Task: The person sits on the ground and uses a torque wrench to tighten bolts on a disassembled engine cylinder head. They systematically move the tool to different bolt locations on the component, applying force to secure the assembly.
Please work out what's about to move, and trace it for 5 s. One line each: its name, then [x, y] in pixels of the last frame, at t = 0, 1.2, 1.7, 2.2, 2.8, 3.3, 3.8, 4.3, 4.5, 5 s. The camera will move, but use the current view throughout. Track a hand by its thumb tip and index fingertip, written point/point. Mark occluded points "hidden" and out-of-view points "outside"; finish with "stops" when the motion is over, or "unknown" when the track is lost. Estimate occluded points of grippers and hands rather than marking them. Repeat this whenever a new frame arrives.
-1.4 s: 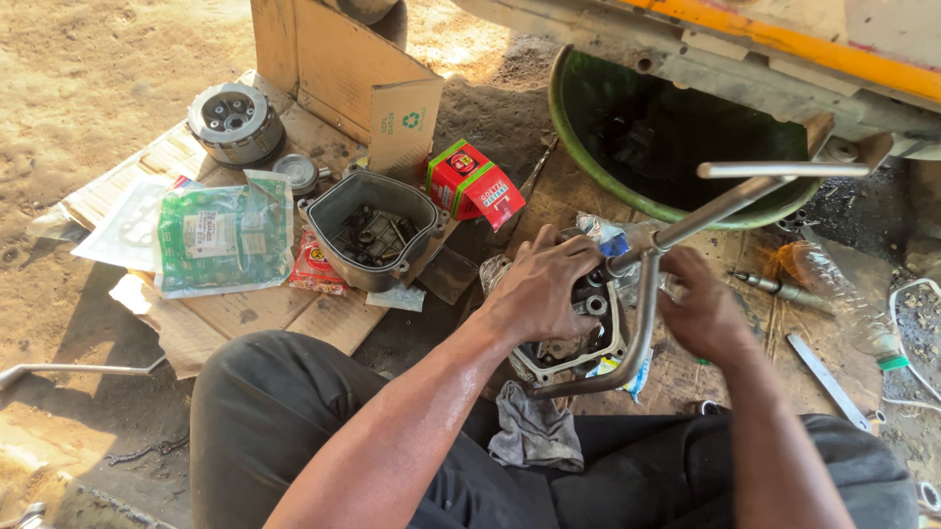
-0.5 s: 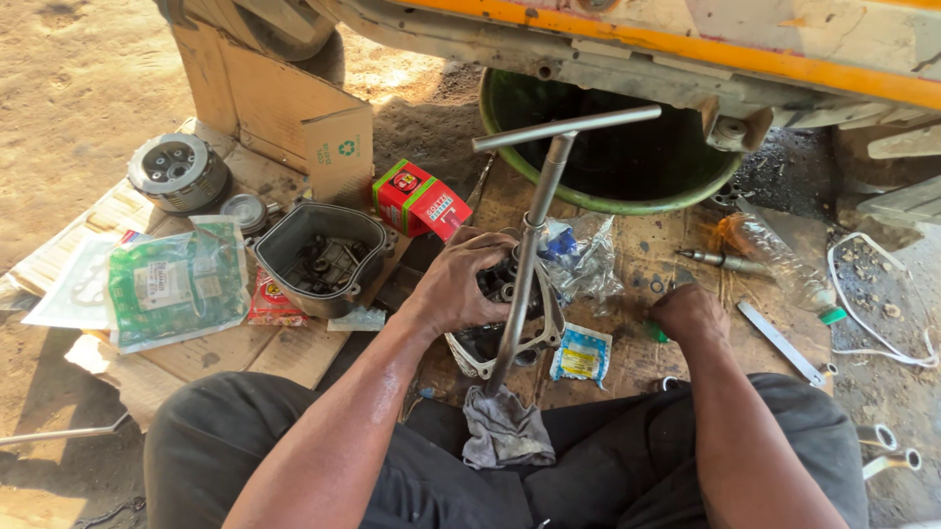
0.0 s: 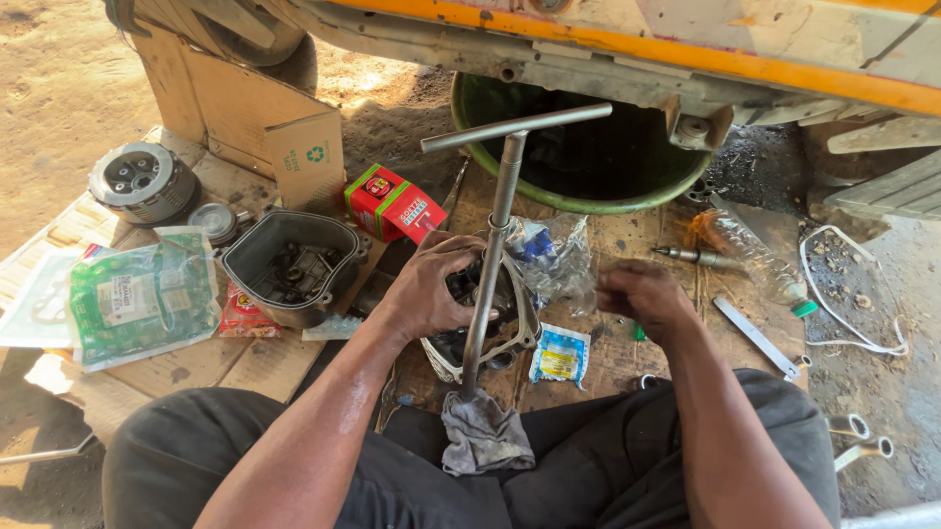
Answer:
left hand: [485, 315]/[490, 255] [511, 324]/[498, 262] [511, 328]/[500, 262] [504, 319]/[486, 254] stops
right hand: [604, 279]/[601, 279] [565, 287]/[550, 282] [556, 291]/[544, 285] [564, 279]/[550, 274] [568, 271]/[550, 270] [568, 274]/[561, 274] [548, 272]/[532, 268] [531, 292]/[526, 288] [521, 291]/[522, 286] [519, 295]/[502, 277]

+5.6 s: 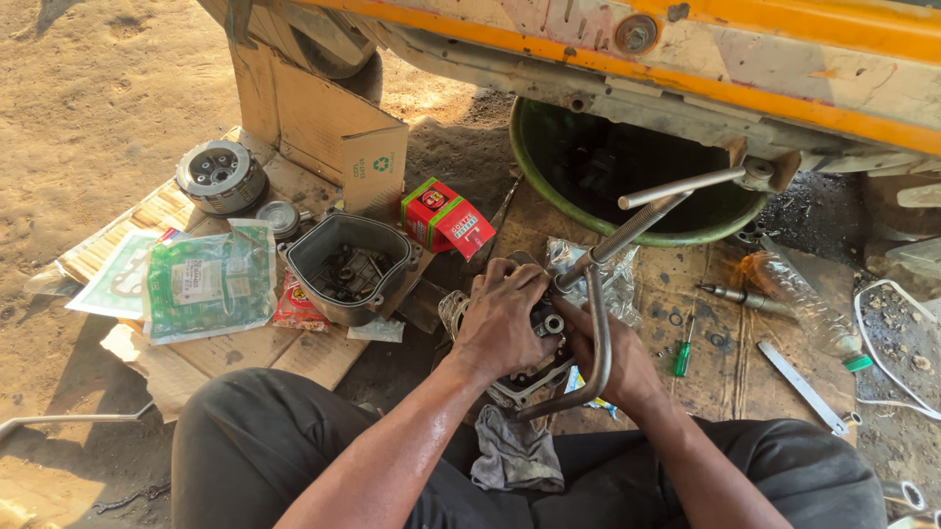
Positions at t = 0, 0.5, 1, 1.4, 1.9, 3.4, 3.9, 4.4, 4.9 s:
T-handle C-clamp spring compressor: [593, 267] [593, 267] [593, 267] [590, 273] [585, 271] [568, 270] [589, 264] [587, 255] [588, 253]
right hand: [572, 333]/[560, 299] [578, 327]/[554, 302] [687, 303]/[679, 282] [658, 226]/[674, 187] [647, 147]/[639, 142] [629, 192]/[656, 125] [707, 191]/[645, 147] [674, 218]/[621, 175] [683, 180]/[632, 134]

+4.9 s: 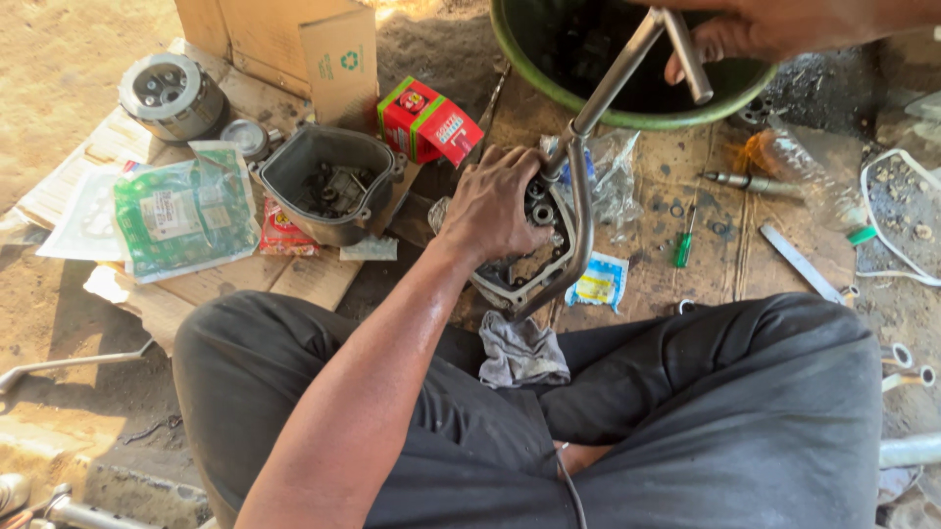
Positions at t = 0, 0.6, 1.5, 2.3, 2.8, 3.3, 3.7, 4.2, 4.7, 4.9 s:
T-handle C-clamp spring compressor: [576, 143] [570, 143] [575, 149] [577, 163] [575, 146] [583, 161] stops
left hand: [548, 231]/[541, 163] [544, 233]/[538, 167] [545, 238]/[547, 176] [543, 247]/[549, 174] [540, 238]/[549, 168] [540, 244]/[551, 176] [535, 250]/[552, 183] [539, 247]/[555, 178] [546, 241]/[556, 175] [547, 246]/[552, 177]
right hand: [674, 52]/[617, 4] [670, 56]/[621, 12] outside [704, 53]/[635, 28] [633, 43]/[645, 79] [714, 92]/[699, 53] [696, 109]/[692, 91] [710, 73]/[618, 51] [655, 71]/[641, 117] [650, 89]/[644, 100]

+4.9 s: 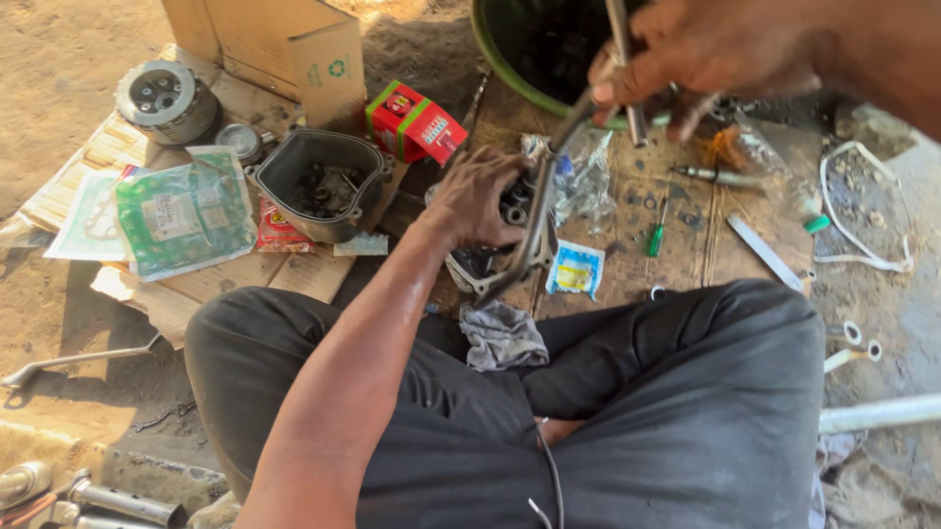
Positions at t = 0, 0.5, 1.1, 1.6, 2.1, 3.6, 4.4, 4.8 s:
T-handle C-clamp spring compressor: [548, 165] [542, 160] [556, 158] [558, 165] [554, 165] [551, 166] [565, 151] [567, 145]
right hand: [600, 97]/[600, 105] [576, 96]/[586, 103] outside/[640, 58] [627, 107]/[613, 57] [621, 118]/[610, 95] [632, 4]/[635, 56] [628, 117]/[587, 76] [652, 102]/[613, 101]

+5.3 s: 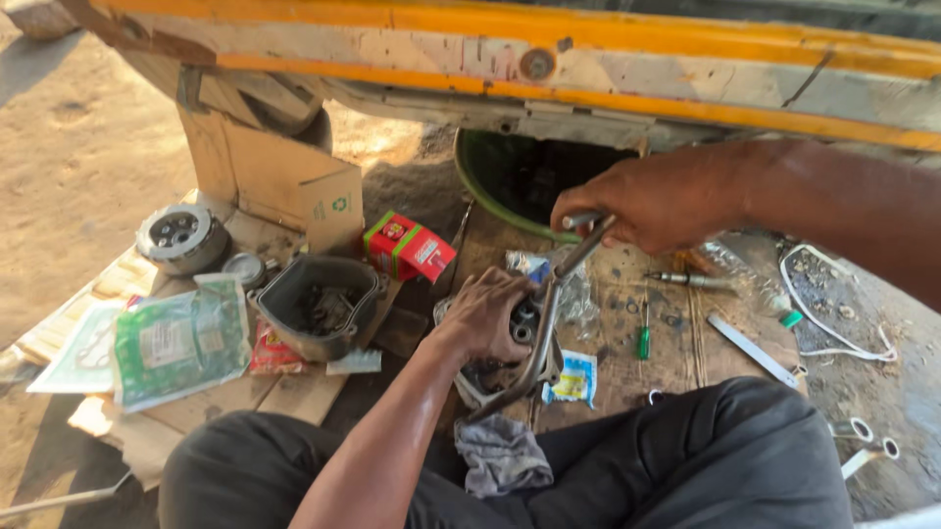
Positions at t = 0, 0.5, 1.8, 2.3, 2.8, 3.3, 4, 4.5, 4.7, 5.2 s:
T-handle C-clamp spring compressor: [554, 287] [557, 292] [539, 294] [545, 300] [535, 286] [526, 290] [532, 274] [539, 278] [536, 268] [542, 281]
left hand: [526, 358]/[532, 286] [523, 363]/[526, 289] [523, 363]/[518, 293] [527, 355]/[518, 289] [513, 355]/[516, 289] [507, 357]/[508, 290] [513, 353]/[512, 284] [512, 350]/[512, 290] [511, 347]/[512, 292] [514, 359]/[513, 309]
right hand: [602, 251]/[558, 231] [584, 249]/[583, 239] [596, 188]/[610, 209] [624, 232]/[610, 212] [597, 256]/[566, 187] [580, 248]/[570, 208] [570, 222]/[577, 194] [625, 221]/[576, 205] [608, 218]/[558, 175] [625, 210]/[607, 206]

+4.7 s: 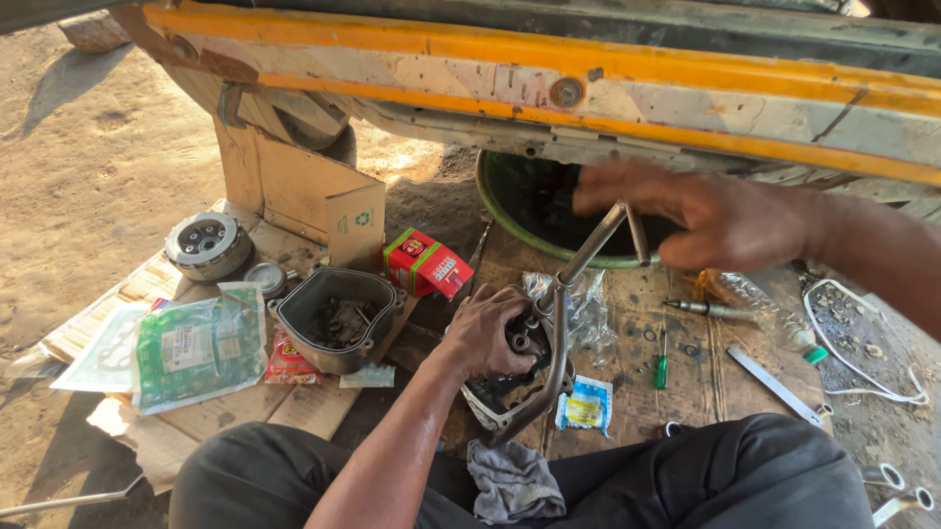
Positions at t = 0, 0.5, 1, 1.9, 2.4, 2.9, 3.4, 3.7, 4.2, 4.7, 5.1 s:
engine cylinder head: [510, 367] [514, 379] [516, 363] [511, 372] [459, 336] [470, 354] [473, 353] [476, 351] [474, 344] stops
T-handle C-clamp spring compressor: [560, 291] [564, 302] [580, 298] [655, 358] [642, 377] stops
cylindrical metal injector: [710, 310] [710, 310] [710, 310] [710, 310] [710, 310] [710, 310] [699, 311] [694, 311] [667, 313] [612, 328] [555, 343]
paintbrush with orange bristles: [720, 287] [720, 287] [720, 287] [720, 287] [720, 287] [720, 287] [720, 287] [722, 297] [717, 300] [708, 305] [722, 298]
clear plastic bottle with green cap: [772, 313] [772, 313] [772, 313] [772, 313] [772, 313] [772, 313] [772, 313] [770, 314] [798, 339] stops
left hand: [528, 364]/[530, 309] [530, 376]/[531, 325] [534, 362]/[540, 307] [531, 380]/[542, 325] [479, 349]/[491, 271] [492, 371]/[511, 293] [499, 363]/[507, 316] [506, 363]/[508, 316] [618, 326]/[604, 279] [611, 349]/[612, 353] [556, 350]/[545, 321]
right hand: [634, 244]/[585, 200] [650, 236]/[631, 230] [633, 217]/[647, 235] [722, 328]/[756, 310] [695, 342]/[717, 349] [567, 361]/[560, 344] [671, 298]/[675, 292] [710, 324]/[687, 302] [672, 325]/[654, 305] [693, 297]/[693, 275] [734, 276]/[737, 258]

